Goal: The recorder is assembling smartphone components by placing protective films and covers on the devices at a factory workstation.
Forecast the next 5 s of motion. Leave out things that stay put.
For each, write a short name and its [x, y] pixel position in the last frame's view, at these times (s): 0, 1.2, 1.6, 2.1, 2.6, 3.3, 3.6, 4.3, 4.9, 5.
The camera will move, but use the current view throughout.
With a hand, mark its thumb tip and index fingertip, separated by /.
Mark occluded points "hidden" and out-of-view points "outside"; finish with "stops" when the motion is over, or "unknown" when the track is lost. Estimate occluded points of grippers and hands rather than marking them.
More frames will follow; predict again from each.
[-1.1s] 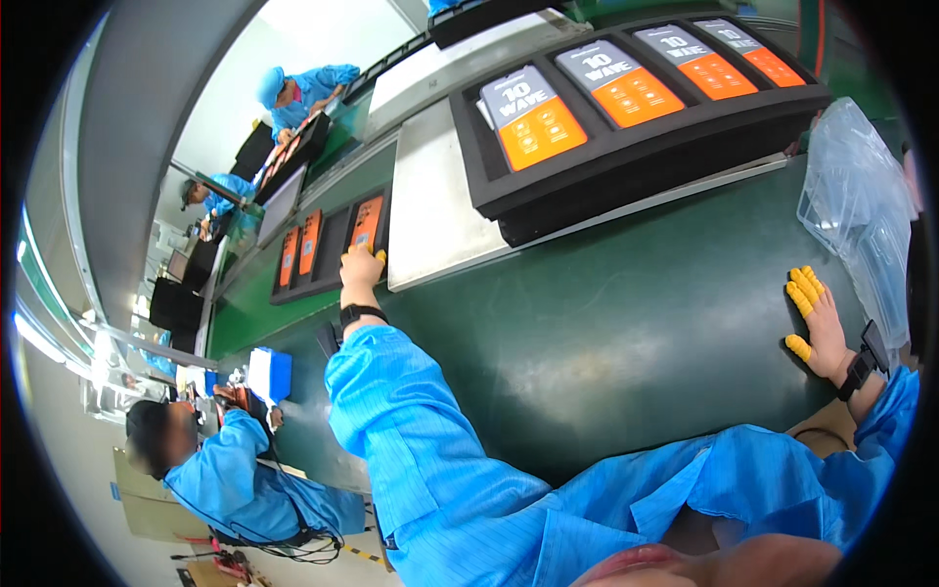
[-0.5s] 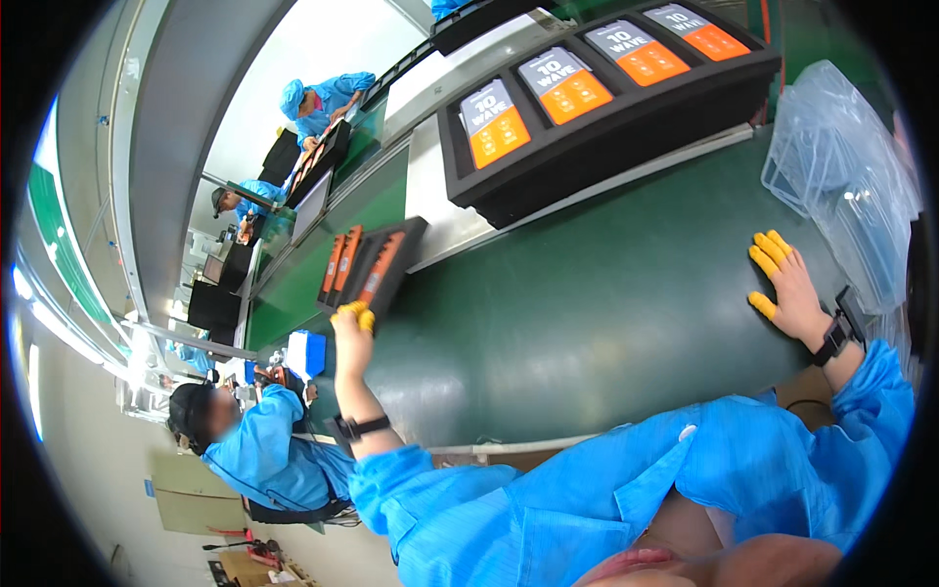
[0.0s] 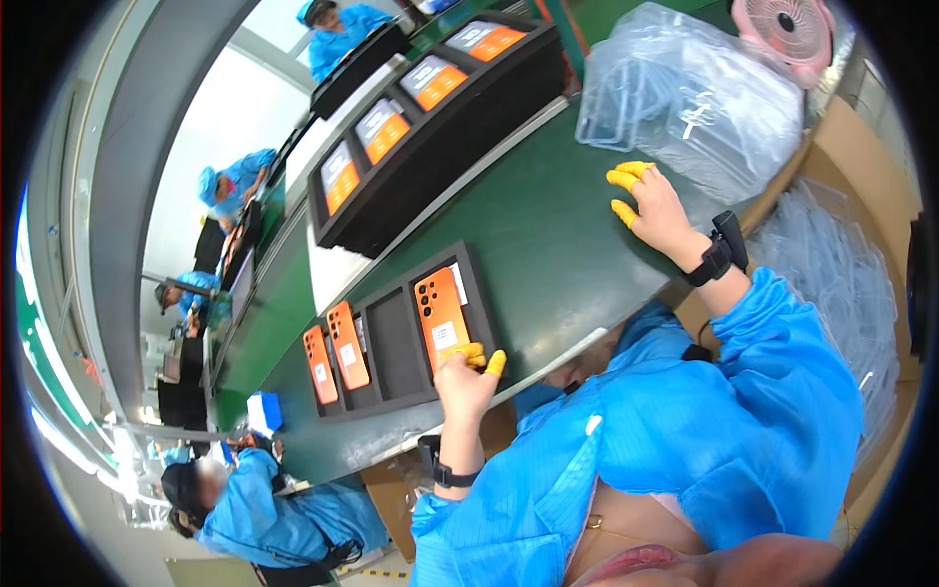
black foam tray with orange phones: [396, 338] [424, 318] stops
orange smartphone: [442, 317] [468, 289] [468, 289] [470, 285] [472, 280] [579, 234] [602, 282] stops
clear phone case: hidden hidden hidden hidden [611, 267] [624, 255] [605, 267] [597, 285] stops
left hand: [495, 357]/[472, 350] [509, 310]/[491, 299] [479, 321]/[447, 322] [509, 319]/[466, 323] [492, 308]/[456, 306] [579, 287]/[553, 253] [581, 325]/[558, 260] [603, 334]/[553, 287] [582, 319]/[561, 309] [579, 318]/[558, 308]
right hand: [622, 205]/[617, 181] [688, 114]/[686, 110] [690, 66]/[686, 55] [687, 79]/[682, 69] [605, 234]/[601, 229] [588, 213]/[576, 211] [620, 282]/[618, 263] [596, 318]/[601, 230] [606, 296]/[608, 248] [605, 300]/[611, 252]

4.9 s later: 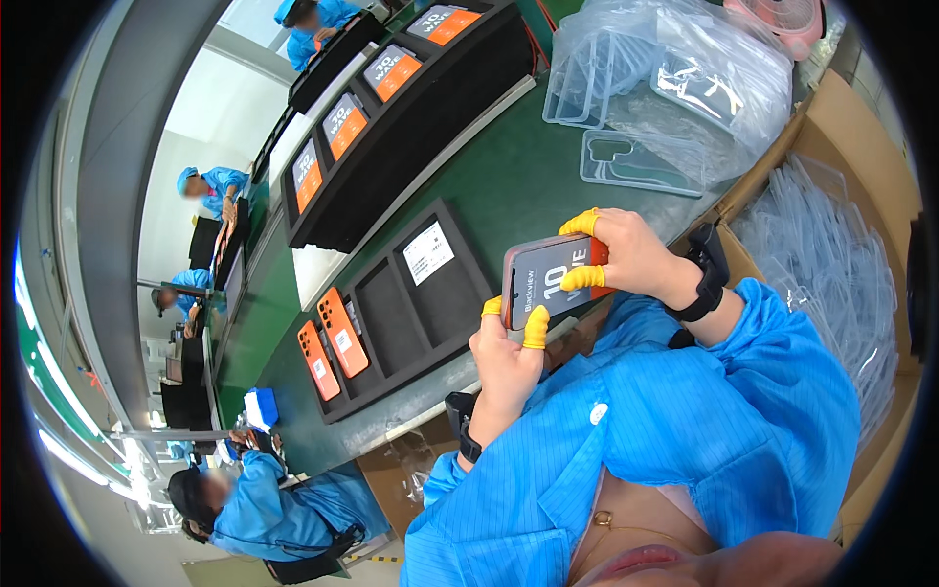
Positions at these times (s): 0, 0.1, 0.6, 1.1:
orange smartphone: [558, 277] [556, 280] [560, 268] [540, 271]
left hand: [543, 311]/[522, 301] [540, 310]/[518, 299] [548, 357]/[532, 278] [560, 326]/[566, 317]
right hand: [567, 286]/[569, 234] [565, 291]/[572, 238] [570, 278]/[569, 246] [554, 297]/[555, 248]

